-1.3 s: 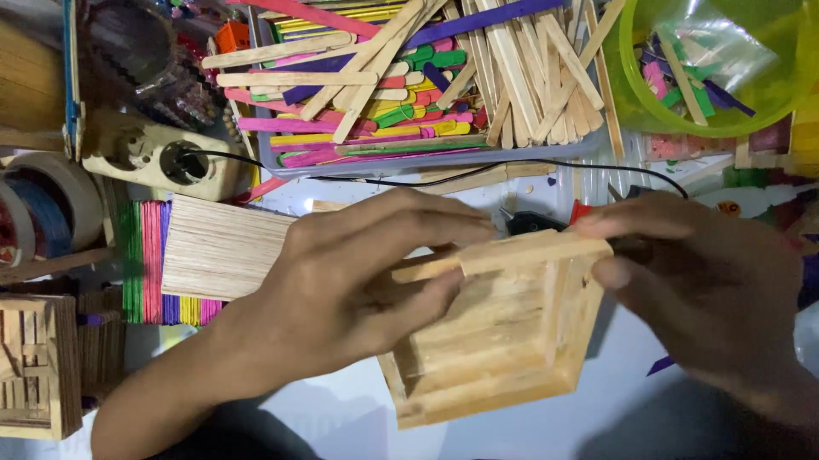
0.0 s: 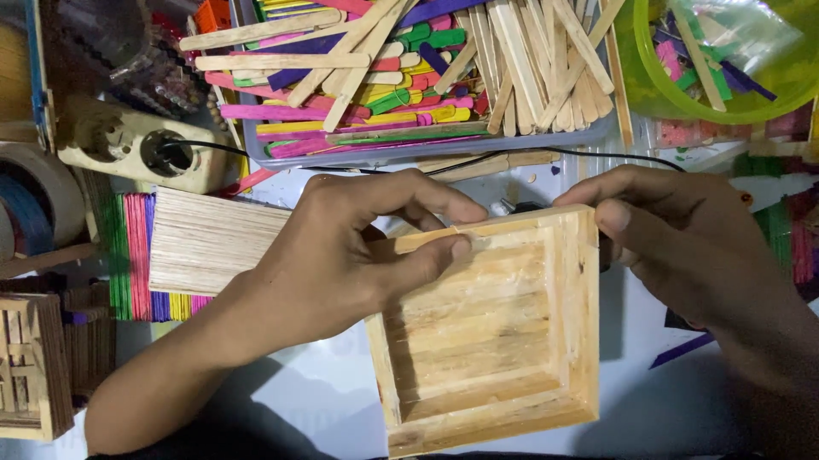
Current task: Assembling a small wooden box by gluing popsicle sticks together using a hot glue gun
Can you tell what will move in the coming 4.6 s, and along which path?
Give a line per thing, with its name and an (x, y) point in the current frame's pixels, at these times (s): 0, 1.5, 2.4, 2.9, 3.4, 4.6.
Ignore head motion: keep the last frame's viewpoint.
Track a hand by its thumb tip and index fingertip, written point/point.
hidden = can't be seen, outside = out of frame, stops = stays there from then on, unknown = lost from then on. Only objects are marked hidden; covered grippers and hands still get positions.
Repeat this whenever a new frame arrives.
wooden popsicle-stick box: (484, 330) (473, 328) (477, 291) (495, 332) (492, 347) (483, 351)
left hand: (467, 250)/(480, 219) (467, 251)/(476, 216) (466, 273)/(493, 226) (483, 332)/(542, 306) (481, 336)/(549, 321) (467, 356)/(516, 350)
right hand: (598, 210)/(561, 210) (574, 216)/(549, 202) (724, 174)/(659, 145) (552, 308)/(547, 263) (641, 295)/(619, 290) (702, 354)/(707, 345)

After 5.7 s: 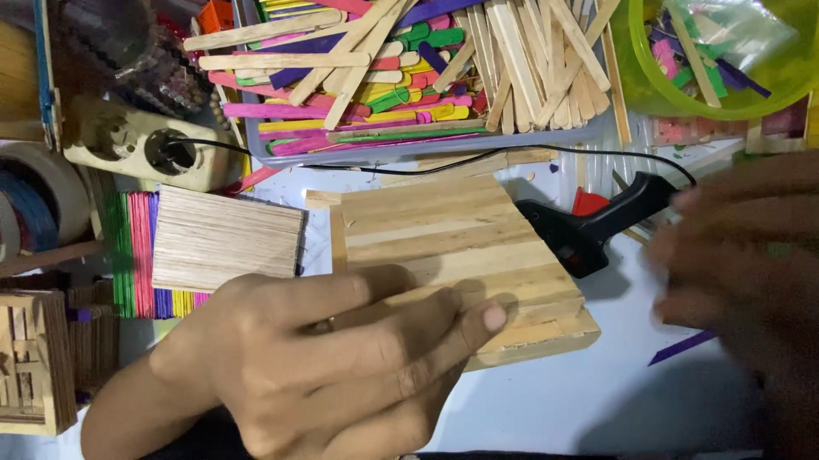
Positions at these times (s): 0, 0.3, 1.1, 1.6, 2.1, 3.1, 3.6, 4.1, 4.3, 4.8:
left hand: (451, 360)/(435, 356) (448, 395)/(431, 364) (404, 396)/(388, 377) (428, 365)/(397, 365) (428, 348)/(395, 360) (422, 344)/(391, 361) (429, 333)/(374, 366) (431, 340)/(388, 364) (435, 361)/(404, 364) (433, 379)/(451, 338)
right hand: (674, 354)/(654, 288) (539, 447)/(512, 349) (598, 434)/(561, 330) (578, 442)/(545, 329) (605, 436)/(559, 321) (669, 455)/(602, 310) (669, 441)/(610, 306) (602, 372)/(593, 301) (575, 343)/(571, 311) (662, 298)/(654, 299)

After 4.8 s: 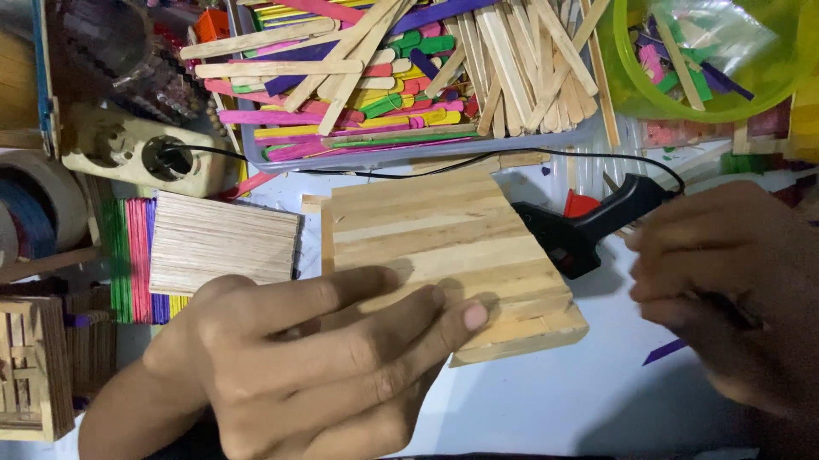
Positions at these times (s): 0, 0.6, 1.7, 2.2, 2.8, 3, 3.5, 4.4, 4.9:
wooden popsicle-stick box: (442, 268) (451, 266) (444, 277) (461, 295) (485, 323) (481, 345) (495, 351) (488, 341) (476, 287)
left hand: (425, 375)/(444, 336) (419, 390)/(389, 377) (413, 348)/(385, 365) (439, 316)/(432, 312) (455, 301)/(435, 273) (460, 286)/(436, 270) (465, 272)/(492, 247) (451, 272)/(489, 242) (460, 307)/(450, 307)
right hand: (651, 295)/(645, 297) (624, 291)/(642, 293) (588, 388)/(582, 312) (585, 378)/(570, 308) (604, 334)/(621, 258) (596, 307)/(596, 221) (572, 240)/(533, 212) (580, 255)/(549, 235) (573, 345)/(563, 275)

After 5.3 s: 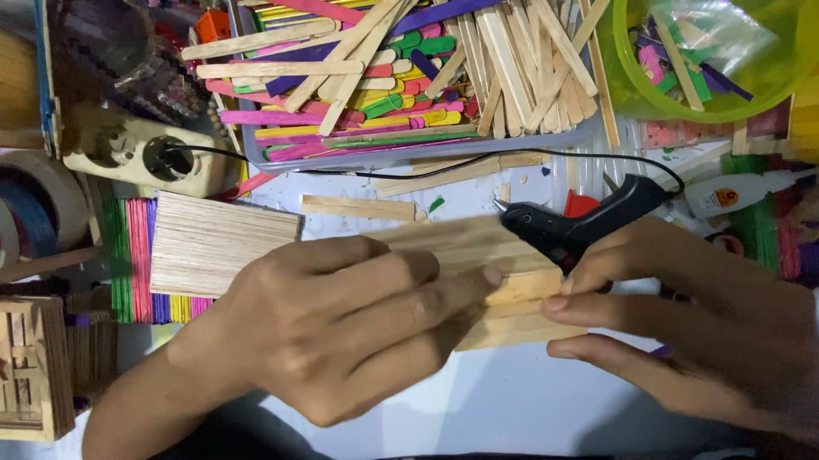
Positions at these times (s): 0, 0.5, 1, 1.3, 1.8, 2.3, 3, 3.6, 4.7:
wooden popsicle-stick box: (467, 281) (446, 257) (429, 239) (432, 226) (429, 213) (442, 227) (432, 254) (511, 341) (531, 339)
left hand: (459, 318)/(437, 326) (441, 353)/(382, 386) (451, 377)/(463, 343) (452, 370)/(480, 340) (468, 340)/(485, 329) (459, 367)/(406, 386) (441, 384)/(427, 358) (457, 271)/(501, 227) (484, 279)/(508, 189)
right hand: (565, 361)/(542, 295) (592, 365)/(593, 317) (623, 342)/(570, 312) (630, 341)/(573, 322) (644, 325)/(588, 301) (589, 347)/(539, 322) (603, 335)/(583, 296) (584, 259)/(566, 200) (559, 221)/(541, 200)

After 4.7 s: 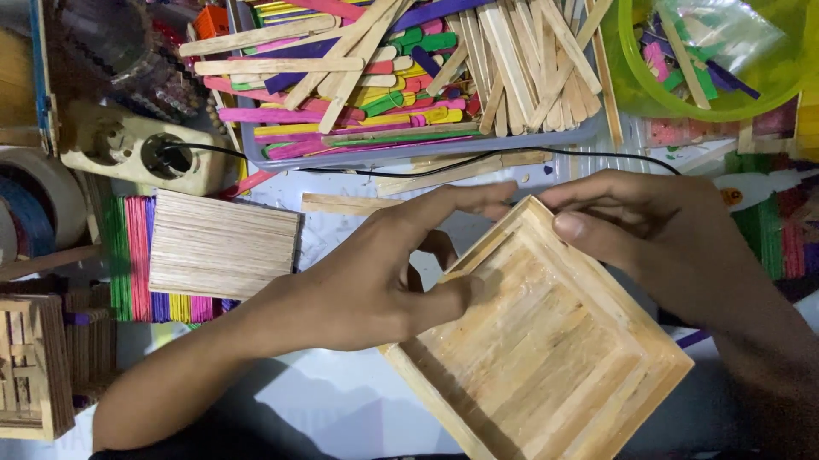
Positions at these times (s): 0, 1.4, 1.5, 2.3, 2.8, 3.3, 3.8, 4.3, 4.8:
wooden popsicle-stick box: (535, 342) (399, 294) (385, 280) (349, 328) (418, 319) (453, 320) (479, 319) (486, 310) (480, 303)
black hot glue gun: hidden (579, 231) (580, 230) (618, 240) (682, 257) (590, 273) (569, 272) (555, 261) (556, 258)
left hand: (487, 283)/(512, 191) (365, 251)/(423, 130) (353, 252)/(413, 136) (313, 296)/(411, 195) (401, 263)/(462, 176) (441, 275)/(494, 183) (466, 288)/(507, 182) (460, 273)/(500, 163) (463, 257)/(506, 168)
right hand: (563, 222)/(545, 201) (628, 219)/(561, 188) (620, 212)/(563, 183) (636, 256)/(607, 204) (654, 279)/(629, 188) (620, 276)/(586, 215) (601, 270)/(580, 233) (600, 258)/(572, 222) (601, 264)/(571, 222)

